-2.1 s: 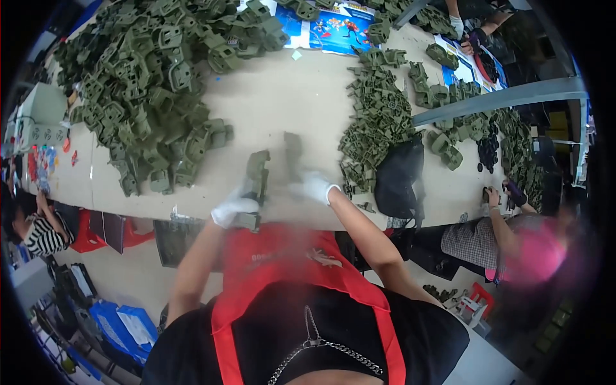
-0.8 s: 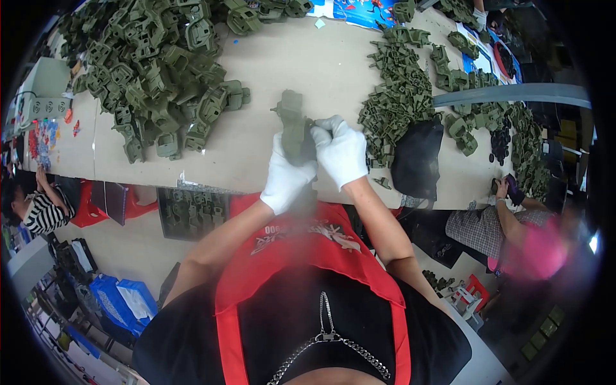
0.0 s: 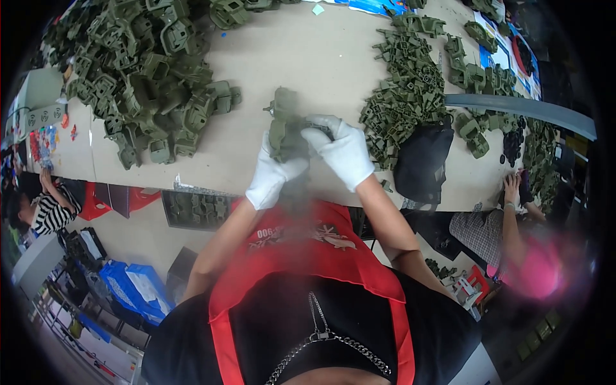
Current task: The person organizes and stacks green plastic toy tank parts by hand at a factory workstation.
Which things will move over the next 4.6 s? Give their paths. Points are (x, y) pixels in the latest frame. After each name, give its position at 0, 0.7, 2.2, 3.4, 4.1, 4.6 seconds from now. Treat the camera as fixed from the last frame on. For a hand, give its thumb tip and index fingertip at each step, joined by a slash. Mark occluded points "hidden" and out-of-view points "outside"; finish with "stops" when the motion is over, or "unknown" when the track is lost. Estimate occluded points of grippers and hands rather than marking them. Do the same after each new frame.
green plastic toy shell half: (287, 149) (290, 159) (270, 172) (252, 173) (233, 185) (240, 187)
small green plastic insert: (318, 127) (303, 133) hidden hidden hidden hidden
left hand: (295, 150)/(287, 129) (309, 168)/(288, 138) (282, 182)/(270, 160) (266, 191)/(258, 171) (248, 196)/(246, 179) (235, 178)/(246, 167)
right hand: (310, 132)/(312, 122) (311, 138)/(313, 137) (297, 206)/(295, 189) (278, 204)/(285, 199) (267, 208)/(271, 203) (279, 172)/(281, 163)

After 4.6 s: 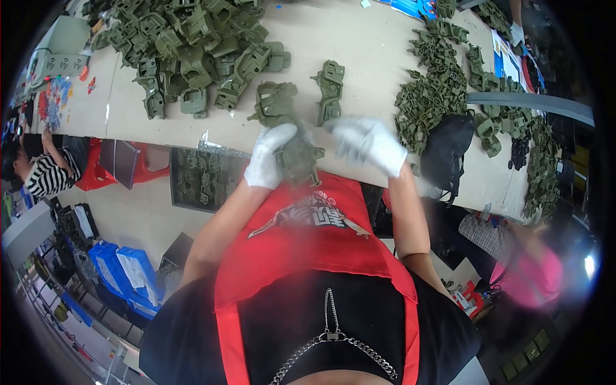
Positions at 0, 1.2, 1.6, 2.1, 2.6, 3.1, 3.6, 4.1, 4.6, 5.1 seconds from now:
green plastic toy shell half: (289, 140) (344, 102) (344, 103) (317, 88) (366, 116) (364, 183) (365, 177) (369, 171) (358, 170) (346, 179)
green plastic toy shell half: (330, 92) (330, 83) (330, 85) (311, 72) (354, 104) (360, 170) (360, 163) (364, 160) (355, 159) (348, 170)
left hand: (287, 127)/(297, 121) (358, 94)/(361, 67) (339, 78)/(351, 63) (319, 79)/(328, 59) (341, 174)/(343, 165) (355, 203)/(353, 151) (363, 197)/(353, 151) (361, 194)/(354, 159) (333, 186)/(324, 124) (328, 174)/(316, 140)
right hand: (335, 127)/(332, 124) (355, 77)/(360, 61) (357, 71)/(357, 53) (377, 96)/(371, 72) (383, 134)/(393, 94) (376, 202)/(375, 153) (376, 187)/(371, 147) (372, 188)/(377, 149) (400, 174)/(400, 158) (383, 174)/(387, 148)

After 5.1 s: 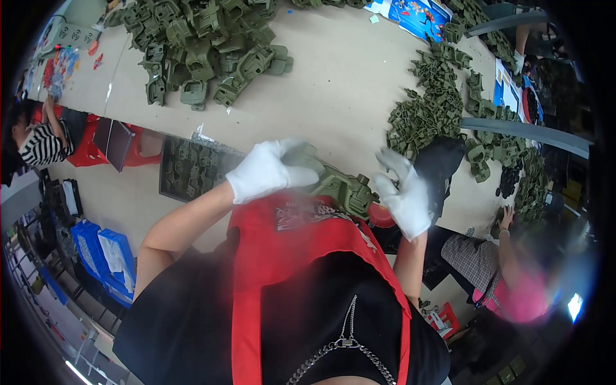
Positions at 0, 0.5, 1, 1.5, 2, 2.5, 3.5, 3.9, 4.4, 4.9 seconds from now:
green plastic toy shell half: (329, 185) (323, 190) (330, 165) (361, 92) (383, 115) (280, 185) (356, 126) (397, 131) (441, 174) (409, 191)
green plastic toy shell half: (333, 177) (312, 171) (328, 151) (349, 84) (381, 102) (280, 177) (363, 121) (407, 126) (443, 163) (411, 182)
left hand: (311, 178)/(305, 144) (313, 188)/(313, 151) (324, 166)/(329, 119) (350, 95)/(364, 84) (346, 146)/(343, 93) (281, 204)/(299, 175) (359, 153)/(345, 108) (400, 172)/(397, 149) (417, 191)/(424, 133) (399, 213)/(437, 166)
right hand: (366, 184)/(372, 160) (321, 183)/(319, 154) (317, 185)/(331, 142) (409, 82)/(398, 65) (429, 102)/(446, 86) (294, 195)/(299, 172) (353, 146)/(347, 137) (404, 143)/(395, 130) (430, 184)/(434, 156) (386, 209)/(395, 174)

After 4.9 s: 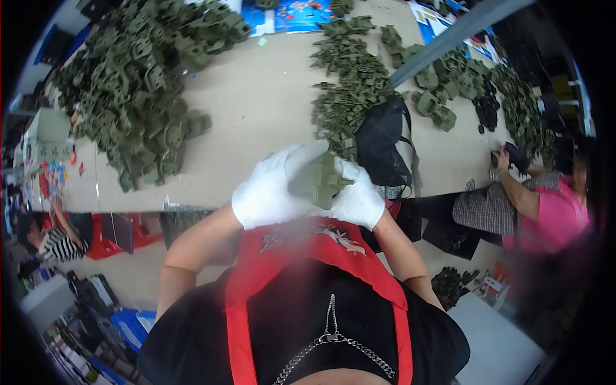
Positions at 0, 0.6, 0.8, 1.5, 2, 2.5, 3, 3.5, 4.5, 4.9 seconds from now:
green plastic toy shell half: (320, 183) (406, 133) (395, 141) hidden hidden hidden hidden hidden hidden hidden
green plastic toy shell half: (318, 173) (408, 125) (395, 136) hidden hidden hidden hidden hidden hidden hidden
green plastic toy shell half: hidden hidden hidden (178, 137) (149, 108) (225, 123) (229, 163) (239, 157) (244, 170) (230, 181)
green plastic toy shell half: hidden hidden hidden (185, 133) (155, 101) (234, 120) (255, 130) stops
small green plastic insert: hidden hidden hidden hidden hidden hidden hidden hidden (299, 97) (261, 169)
left hand: (313, 209)/(322, 146) (404, 155)/(407, 104) (398, 144)/(389, 122) (157, 142)/(123, 159) (147, 117)/(138, 108) (238, 155)/(206, 110) (215, 169)/(227, 161) (240, 153)/(236, 134) (238, 159)/(245, 156) (234, 181)/(232, 172)
right hand: (308, 210)/(312, 173) (393, 164)/(413, 123) (391, 148)/(395, 132) (443, 83)/(449, 86) (204, 126)/(211, 113) (221, 151)/(238, 106) (305, 97)/(311, 97) (246, 147)/(244, 134) (290, 104)/(305, 97) (265, 165)/(263, 156)

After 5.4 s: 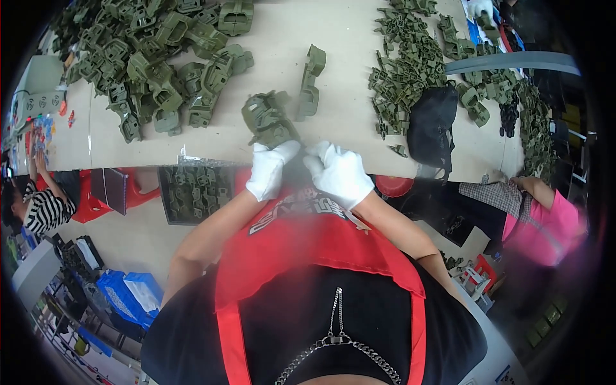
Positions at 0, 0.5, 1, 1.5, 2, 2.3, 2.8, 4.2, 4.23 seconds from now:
green plastic toy shell half: (274, 130) (271, 131) (258, 122) (270, 115) (274, 93) (239, 86) (233, 84) (321, 163) (322, 165)
green plastic toy shell half: (310, 83) (310, 83) (288, 82) (275, 99) (274, 65) (241, 68) (234, 71) (317, 150) (318, 151)
left hand: (293, 145)/(292, 134) (291, 141)/(289, 134) (240, 108)/(260, 104) (253, 105)/(268, 83) (275, 79)/(282, 54) (229, 77)/(254, 56) (185, 95)/(223, 54) (312, 194)/(306, 140) (315, 193)/(307, 140)
right hand: (309, 162)/(313, 154) (303, 152)/(307, 147) (291, 74)/(307, 62) (291, 98)/(291, 70) (285, 59)/(285, 38) (278, 123)/(310, 57) (277, 146)/(314, 84) (330, 187)/(309, 133) (337, 189)/(316, 137)

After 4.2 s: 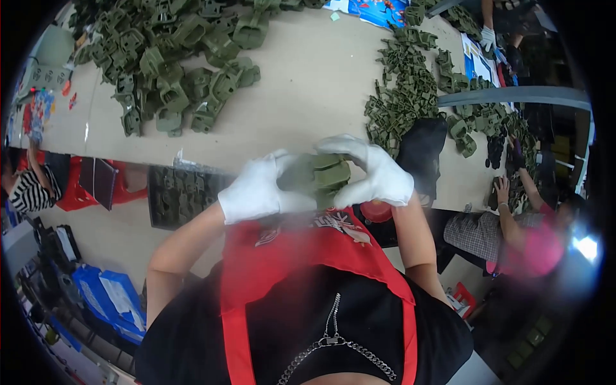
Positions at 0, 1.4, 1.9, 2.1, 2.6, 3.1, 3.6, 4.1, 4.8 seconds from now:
green plastic toy shell half: (316, 183) (273, 181) (282, 182) (277, 180) (300, 196) (308, 139) (316, 147) (320, 148) (456, 46)
green plastic toy shell half: (316, 168) (278, 173) (286, 177) (280, 174) (289, 183) (307, 127) (315, 134) (320, 136) (458, 43)
left hand: (309, 208)/(305, 158) (299, 196)/(288, 160) (307, 194)/(299, 162) (305, 193)/(297, 165) (303, 192)/(299, 162) (275, 159)/(263, 131) (329, 174)/(313, 124) (327, 176)/(315, 142) (246, 123)/(230, 102)
right hand: (330, 205)/(314, 155) (297, 181)/(297, 152) (303, 188)/(295, 156) (301, 187)/(295, 156) (309, 181)/(300, 156) (346, 140)/(364, 79) (328, 165)/(325, 119) (322, 174)/(315, 127) (456, 63)/(450, 59)

